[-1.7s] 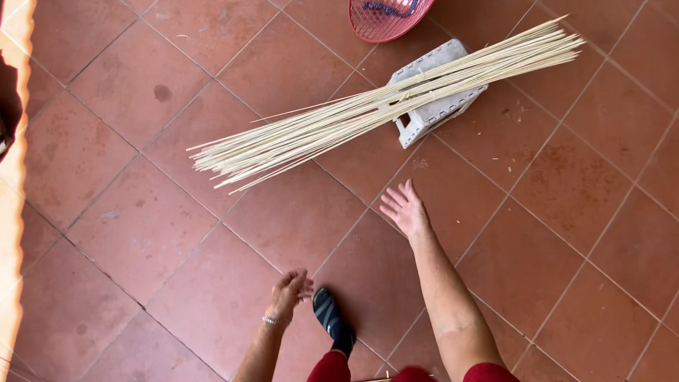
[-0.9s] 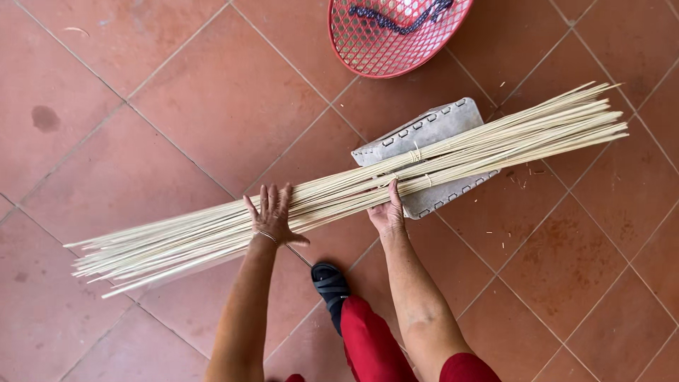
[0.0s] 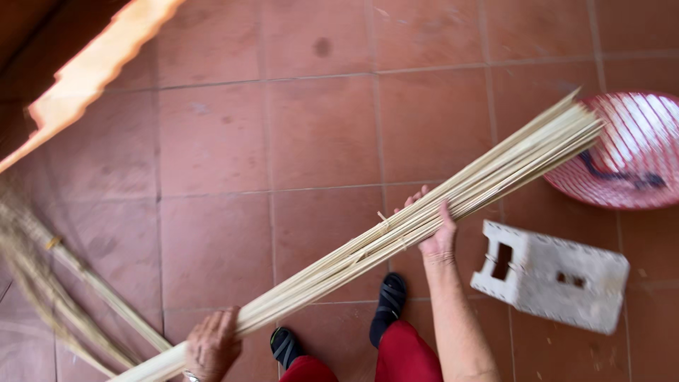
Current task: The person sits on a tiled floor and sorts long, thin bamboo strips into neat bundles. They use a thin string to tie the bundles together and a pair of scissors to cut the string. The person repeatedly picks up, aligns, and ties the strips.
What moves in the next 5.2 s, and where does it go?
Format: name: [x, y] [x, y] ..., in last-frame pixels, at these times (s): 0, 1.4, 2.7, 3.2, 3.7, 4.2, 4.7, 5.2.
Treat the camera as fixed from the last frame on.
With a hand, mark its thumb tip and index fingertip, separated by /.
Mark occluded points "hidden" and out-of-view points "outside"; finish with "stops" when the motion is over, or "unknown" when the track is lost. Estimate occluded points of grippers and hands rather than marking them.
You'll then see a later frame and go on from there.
bundle of pale bamboo strips: [350, 253] [128, 236] [249, 267] [280, 303] [235, 321] [253, 355] [274, 350] [270, 349]
bundle of pale bamboo strips: [354, 260] [164, 213] [278, 292] stops
bundle of pale bamboo strips: [359, 267] [144, 218] [262, 216] [275, 200] stops
thin tie string: hidden hidden [237, 216] [214, 214] [182, 212] [208, 260] [240, 275] [237, 270]
left hand: [230, 325]/[235, 304] [67, 278]/[9, 242] [302, 309]/[304, 309] [321, 340]/[319, 335] [299, 354]/[257, 372] [295, 362]/[289, 358] [302, 343]/[287, 334] [291, 335]/[287, 334]
right hand: [444, 202]/[425, 188] [223, 267]/[215, 243] [294, 240]/[290, 225] [266, 280]/[267, 272] [246, 324]/[239, 309] [261, 321]/[252, 303] [269, 324]/[264, 317] [265, 318]/[265, 315]

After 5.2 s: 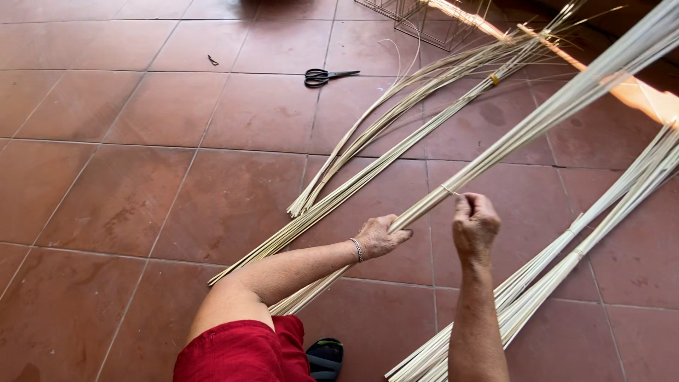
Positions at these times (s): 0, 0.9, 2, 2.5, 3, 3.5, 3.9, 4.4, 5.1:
bundle of pale bamboo strips: [446, 190] [451, 191] [473, 216] [475, 187] [472, 180] [473, 176] [462, 177] [438, 181] [453, 190]
thin tie string: [450, 191] [456, 191] [450, 215] stops
left hand: [410, 234]/[400, 232] [413, 228]/[404, 231] [395, 283]/[385, 250] [303, 328]/[305, 316] [360, 275]/[357, 279] [359, 272]/[358, 276] [358, 258]/[357, 262] [344, 253]/[346, 242] [395, 299]/[390, 293]
right hand: [462, 196]/[464, 197] [482, 190]/[467, 206] [421, 221]/[413, 229] [450, 188]/[433, 190] [390, 252]/[388, 250] [448, 243]/[439, 241] [454, 255]/[453, 253] [466, 265]/[468, 264] [408, 338]/[415, 350]

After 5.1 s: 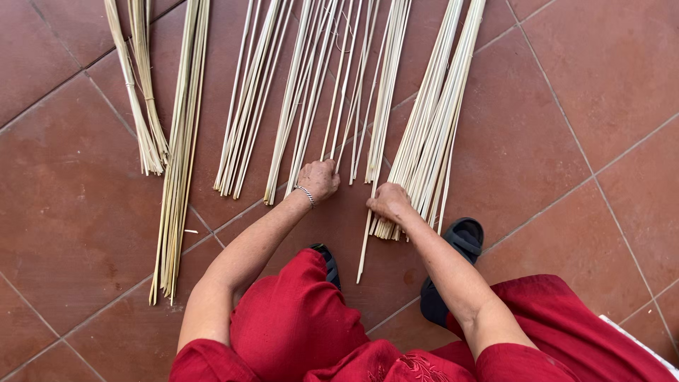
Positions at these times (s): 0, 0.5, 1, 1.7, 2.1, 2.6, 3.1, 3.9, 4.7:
bundle of pale bamboo strips: [451, 21] [451, 21] [451, 21] [451, 21] [451, 21] [451, 21] outside outside [613, 57]
bundle of pale bamboo strips: [471, 27] [471, 27] [471, 27] outside outside [605, 3] stops
thin tie string: outside outside outside outside outside outside outside outside [533, 37]
thin tie string: hidden hidden hidden outside outside [606, 3] stops
left hand: [338, 176]/[331, 173] [381, 162]/[374, 162] [355, 188]/[349, 188] [367, 208]/[375, 182] [364, 207]/[376, 186] [359, 199]/[365, 190] [364, 199]/[365, 190] [379, 112]/[358, 111] [394, 177]/[389, 188]
right hand: [368, 202]/[378, 208] [376, 197]/[380, 205] [398, 131]/[398, 136] [435, 161]/[450, 162] [508, 150]/[517, 155] [534, 124]/[537, 119] [416, 142]/[431, 134] [375, 187]/[367, 174] [581, 44]/[587, 33]

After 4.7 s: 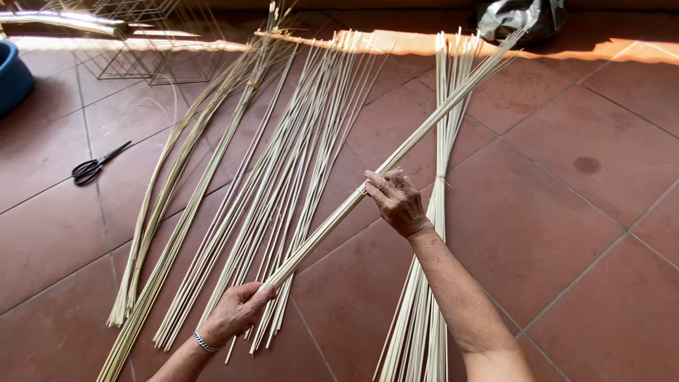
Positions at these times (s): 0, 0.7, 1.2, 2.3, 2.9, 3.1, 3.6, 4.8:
bundle of pale bamboo strips: [363, 191] [348, 184] [344, 201] [308, 204] [288, 196] [288, 202] [345, 227] [369, 203]
thin tie string: [363, 190] [352, 184] [348, 201] [311, 204] [358, 221] [390, 199] stops
left hand: [271, 288]/[276, 302] [281, 300]/[278, 293] [292, 291]/[287, 290] [277, 285]/[277, 283] [269, 269]/[270, 279] [273, 264]/[272, 276] [331, 283]/[316, 247] [331, 296]/[329, 292]
right hand: [373, 189]/[369, 183] [354, 197]/[363, 198] [366, 199]/[370, 206] [329, 206]/[334, 200] [357, 254]/[355, 252] [359, 244]/[355, 221] [335, 240]/[326, 246] [357, 242]/[356, 240]

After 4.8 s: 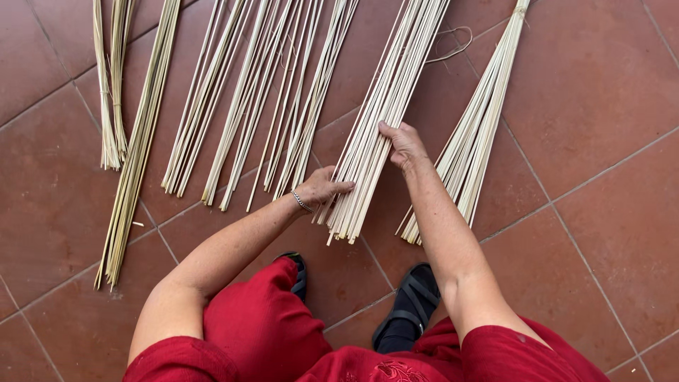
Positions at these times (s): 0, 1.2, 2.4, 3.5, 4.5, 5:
bundle of pale bamboo strips: [398, 74] [385, 93] [415, 98] stops
bundle of pale bamboo strips: [520, 11] [520, 11] [496, 39] [542, 32] [354, 7] [333, 70]
thin tie string: [520, 11] [520, 11] [520, 11] [540, 14] [355, 2] [339, 66]
left hand: [353, 186]/[349, 181] [332, 191]/[333, 191] [320, 248]/[313, 249] [306, 234]/[308, 233] [339, 83]/[323, 56] [325, 128]/[310, 108]
right hand: [381, 125]/[380, 123] [422, 156]/[425, 153] [443, 149]/[476, 138] [459, 119]/[457, 118] [263, 231]/[262, 198] [339, 83]/[354, 62]

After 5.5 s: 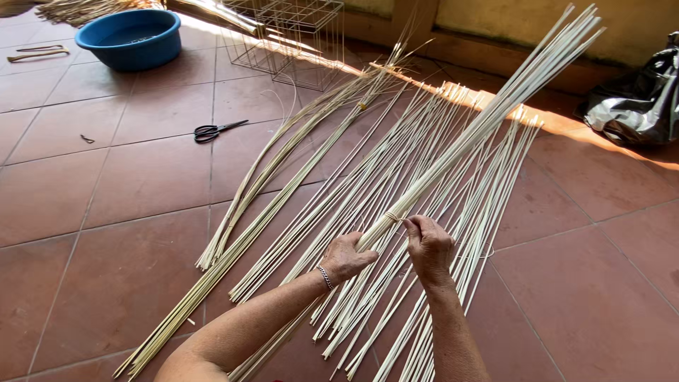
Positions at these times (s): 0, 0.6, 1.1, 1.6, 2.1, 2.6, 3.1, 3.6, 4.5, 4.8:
bundle of pale bamboo strips: [393, 216] [388, 216] [384, 220] [373, 221] [371, 225] [353, 224] [349, 216] [403, 206] [535, 333] [537, 341]
thin tie string: [394, 218] [388, 216] [386, 220] [374, 221] [371, 225] [482, 219] [491, 278] stops
left hand: [370, 253]/[364, 246] [364, 246]/[358, 237] [361, 246]/[356, 244] [357, 252]/[348, 248] [357, 257]/[348, 253] [348, 262]/[339, 253] [350, 248]/[341, 248] [443, 163]/[429, 170] [496, 381]/[475, 380] [518, 355]/outside
right hand: [407, 221]/[410, 223] [395, 232]/[388, 249] [408, 221]/[398, 242] [397, 224]/[379, 235] [375, 226]/[379, 231] [484, 219]/[481, 221] [437, 247]/[446, 242] [334, 333]/[348, 282] outside [523, 377]/[513, 378]

